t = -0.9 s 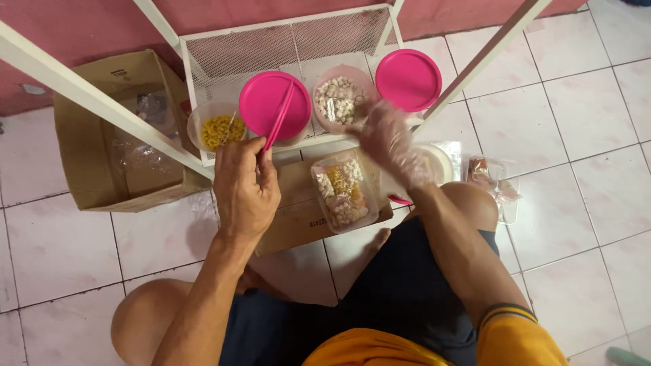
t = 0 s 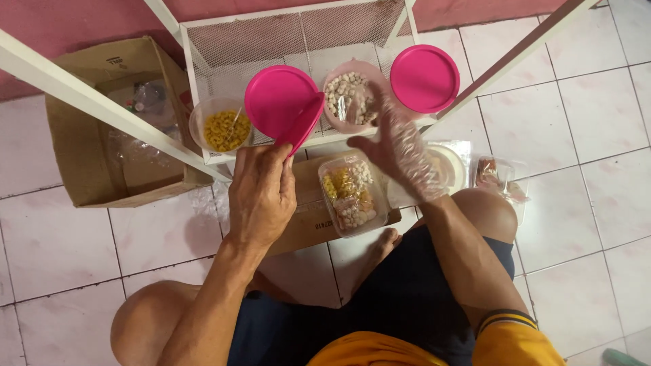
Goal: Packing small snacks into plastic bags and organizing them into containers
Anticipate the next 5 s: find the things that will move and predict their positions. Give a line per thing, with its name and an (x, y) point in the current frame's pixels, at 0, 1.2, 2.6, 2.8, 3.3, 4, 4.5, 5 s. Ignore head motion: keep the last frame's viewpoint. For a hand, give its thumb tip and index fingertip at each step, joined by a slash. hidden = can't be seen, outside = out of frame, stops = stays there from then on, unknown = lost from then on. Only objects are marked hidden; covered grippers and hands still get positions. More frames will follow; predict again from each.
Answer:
round pink lid: (303, 124) (305, 128) (348, 92) (358, 89) stops
small bag of yellow snacks: (344, 182) (344, 182) (344, 182) (344, 182) (345, 184) (316, 190) (299, 191) (305, 191)
left hand: (287, 158)/(289, 146) (289, 161)/(294, 154) (352, 123)/(358, 123) (368, 121)/(369, 123) (325, 192)/(330, 175) (326, 188)/(322, 181) (306, 187)/(301, 190) (314, 189)/(310, 188)
right hand: (342, 134)/(371, 81) (347, 187)/(351, 180) (375, 152)/(388, 128) (380, 167)/(393, 144) (352, 189)/(360, 178) (333, 170)/(336, 182) (322, 176)/(332, 172) (328, 171)/(335, 166)

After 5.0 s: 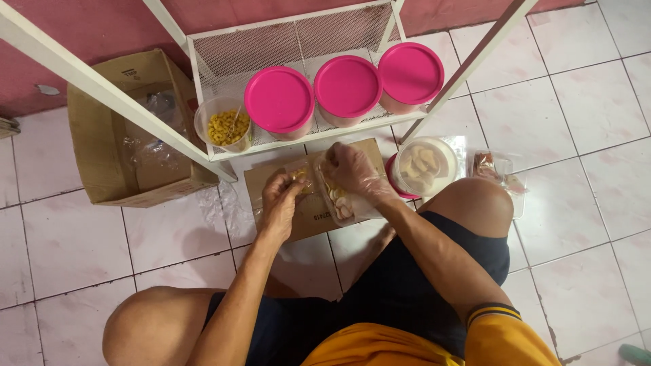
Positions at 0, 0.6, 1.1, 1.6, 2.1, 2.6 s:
small bag of yellow snacks: (300, 178) (220, 114) (226, 121) stops
small bag of yellow snacks: hidden (338, 177) (338, 177) (339, 170) (328, 167) (316, 166)
left hand: (308, 176)/(304, 175) (235, 119)/(194, 107) (304, 155)/(281, 135) (333, 160)/(327, 166) (323, 164)/(323, 171) (316, 159)/(307, 155)
right hand: (324, 163)/(331, 158) (350, 158)/(350, 148) (342, 172)/(344, 159) (344, 154)/(349, 156) (332, 170)/(344, 154) (351, 147)/(356, 157)

